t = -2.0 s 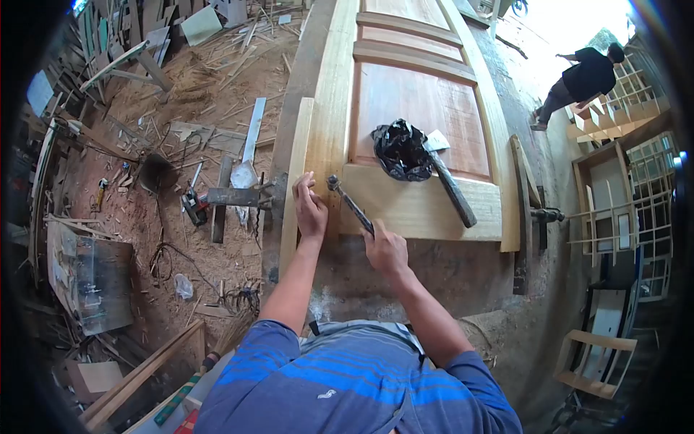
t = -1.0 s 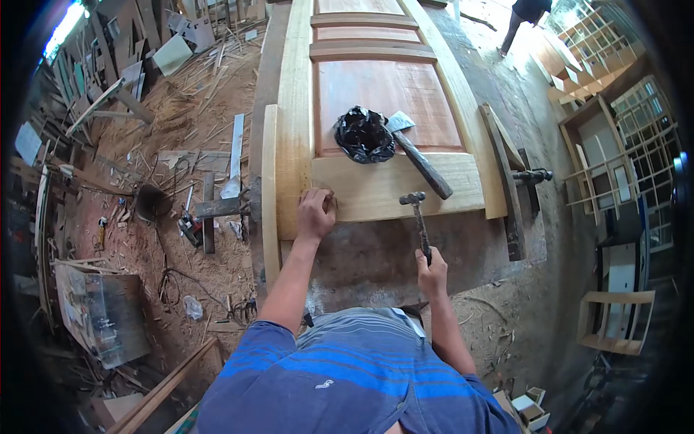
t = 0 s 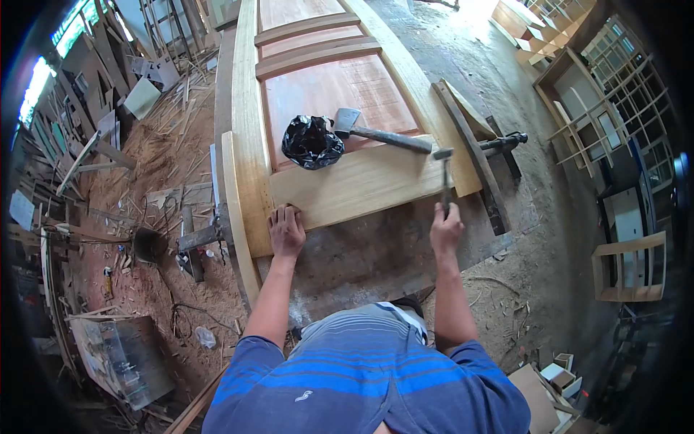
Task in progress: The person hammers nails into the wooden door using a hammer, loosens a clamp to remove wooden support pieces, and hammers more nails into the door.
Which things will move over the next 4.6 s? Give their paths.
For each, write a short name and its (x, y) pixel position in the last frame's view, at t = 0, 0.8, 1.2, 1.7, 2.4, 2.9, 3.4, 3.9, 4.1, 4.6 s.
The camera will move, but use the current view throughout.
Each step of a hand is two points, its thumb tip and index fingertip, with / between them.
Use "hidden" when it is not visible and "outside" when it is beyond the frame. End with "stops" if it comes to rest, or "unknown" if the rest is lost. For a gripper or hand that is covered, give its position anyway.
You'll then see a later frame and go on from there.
ball-peen hammer: (446, 179) (474, 183) (481, 176) (477, 153) (473, 146) (468, 153) (472, 144) (474, 156) (472, 148) (461, 157)
left hand: (298, 214)/(295, 211) (420, 162)/(418, 157) (453, 139)/(450, 135) (451, 138)/(449, 134) (450, 144)/(446, 125) (442, 142)/(437, 118) (423, 154)/(419, 134) stops
right hand: (440, 203)/(445, 205) (476, 207)/(476, 208) (487, 199)/(486, 198) (484, 175)/(484, 174) (482, 170)/(484, 168) (476, 176)/(479, 172) (479, 169)/(482, 164) (474, 180)/(478, 177) (478, 172)/(482, 173) (471, 179)/(477, 179)

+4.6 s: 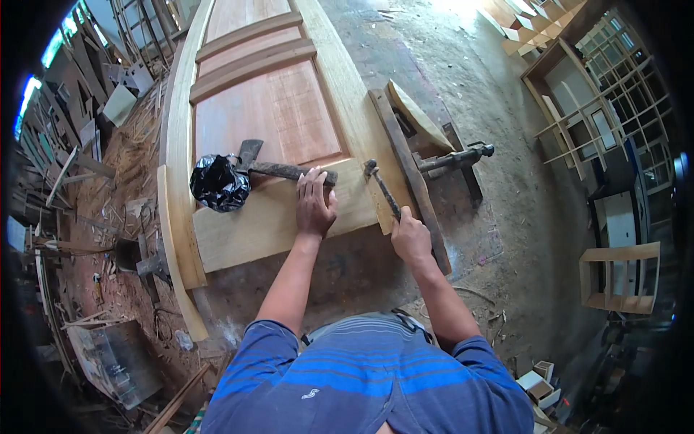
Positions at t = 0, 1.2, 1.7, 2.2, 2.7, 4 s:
ball-peen hammer: (384, 190) (387, 189) (387, 197) (400, 201) (399, 209) (397, 202)
right hand: (395, 218)/(404, 217) (394, 218)/(402, 219) (395, 227)/(405, 227) (405, 229)/(412, 230) (404, 239)/(409, 239) (406, 232)/(412, 228)

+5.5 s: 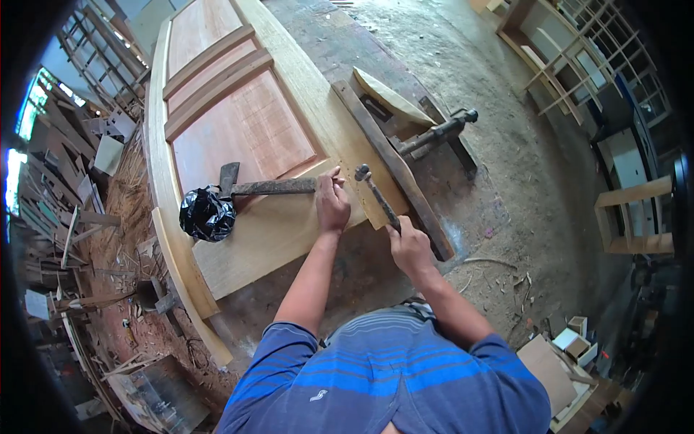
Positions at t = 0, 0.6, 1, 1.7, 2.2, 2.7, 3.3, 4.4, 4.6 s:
ball-peen hammer: (377, 196) (376, 199) (374, 198) (378, 211) (377, 221) (376, 224) (371, 227) (364, 267) (364, 267)
black plastic bag: (207, 214) (207, 214) (207, 214) (207, 214) (166, 235) (215, 281) (228, 265) (214, 264) (214, 264)
left hand: (334, 181)/(337, 165) (335, 186)/(337, 169) (338, 182)/(337, 171) (216, 248)/(192, 242) (129, 240)/(133, 238) (232, 318)/(225, 292) (234, 293)/(232, 281) (291, 248)/(254, 246) (346, 234)/(329, 218)
right hand: (392, 225)/(400, 217) (393, 230)/(401, 226) (389, 228)/(398, 219) (382, 245)/(390, 240) (373, 255)/(386, 252) (368, 254)/(385, 246) (364, 260)/(380, 253) (414, 287)/(406, 274) (434, 263)/(422, 253)

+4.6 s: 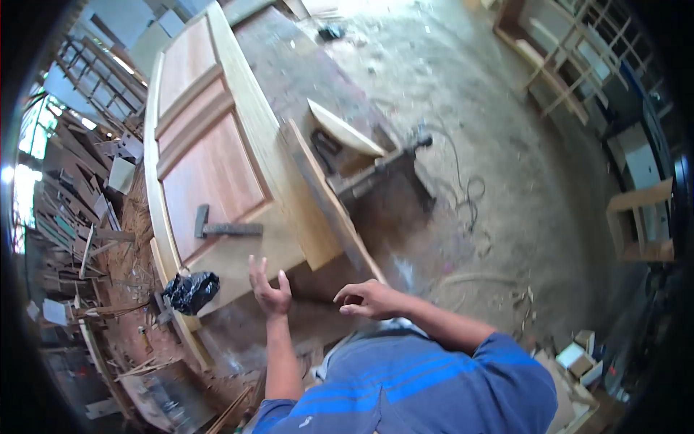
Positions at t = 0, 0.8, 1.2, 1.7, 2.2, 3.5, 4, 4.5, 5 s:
left hand: (280, 275)/(263, 262) (298, 240)/(283, 224) (297, 239)/(281, 223) (297, 236)/(282, 220) (302, 235)/(282, 212) (302, 232)/(280, 211) (291, 232)/(271, 215) (239, 295)/(241, 289) (240, 331)/(238, 329)
right hand: (344, 311)/(338, 300) (391, 144)/(397, 134) (396, 136)/(405, 130) (409, 137)/(412, 141) (389, 120)/(394, 115) (289, 117)/(292, 114) (278, 209)/(269, 199) (284, 266)/(280, 257) (323, 308)/(325, 295)

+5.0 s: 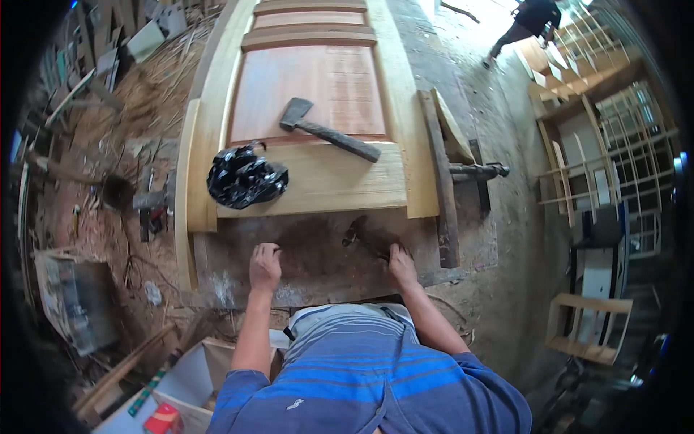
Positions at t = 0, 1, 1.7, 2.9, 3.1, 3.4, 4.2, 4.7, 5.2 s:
ball-peen hammer: (368, 244) (434, 203) (438, 185) (449, 185) (431, 189) (442, 186) (440, 185) (437, 173) (430, 172)
left hand: (278, 254)/(277, 250) (415, 169)/(414, 163) (414, 173)/(416, 156) (412, 174)/(415, 154) (417, 175)/(419, 155) (407, 167)/(408, 156) (413, 154)/(415, 148) (412, 157)/(414, 142) (410, 161)/(412, 139)
right hand: (382, 260)/(390, 248) (433, 227)/(430, 228) (442, 211)/(444, 209) (443, 212)/(447, 212) (435, 216)/(440, 217) (444, 214)/(446, 214) (442, 207)/(443, 207) (442, 198)/(445, 197) (433, 200)/(438, 202)

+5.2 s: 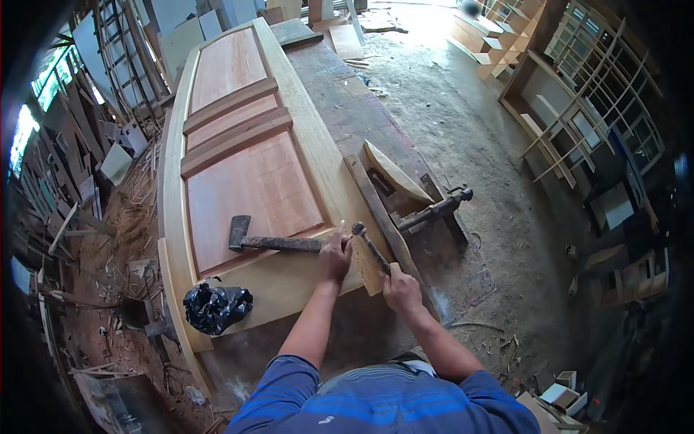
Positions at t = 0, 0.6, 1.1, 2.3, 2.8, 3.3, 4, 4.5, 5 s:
ball-peen hammer: (372, 247) (371, 248) (392, 255) (270, 305) (197, 314) (210, 300) (187, 309) (199, 311) (212, 288)
black plastic bag: (217, 307) (217, 307) (217, 307) (234, 276) (239, 272) stops
left hand: (351, 242)/(343, 222) (351, 241)/(345, 221) (351, 241)/(349, 235) (243, 296)/(243, 291) (176, 313)/(175, 311) (183, 310)/(182, 309) (188, 310)/(179, 305) (192, 310)/(176, 302) (184, 301)/(181, 298)
right hand: (383, 275)/(390, 273) (381, 275)/(389, 274) (396, 281)/(401, 282) (279, 326)/(285, 324) (210, 327)/(208, 315) (224, 319)/(227, 306) (201, 324)/(196, 310) (213, 325)/(212, 312) (221, 307)/(226, 294)

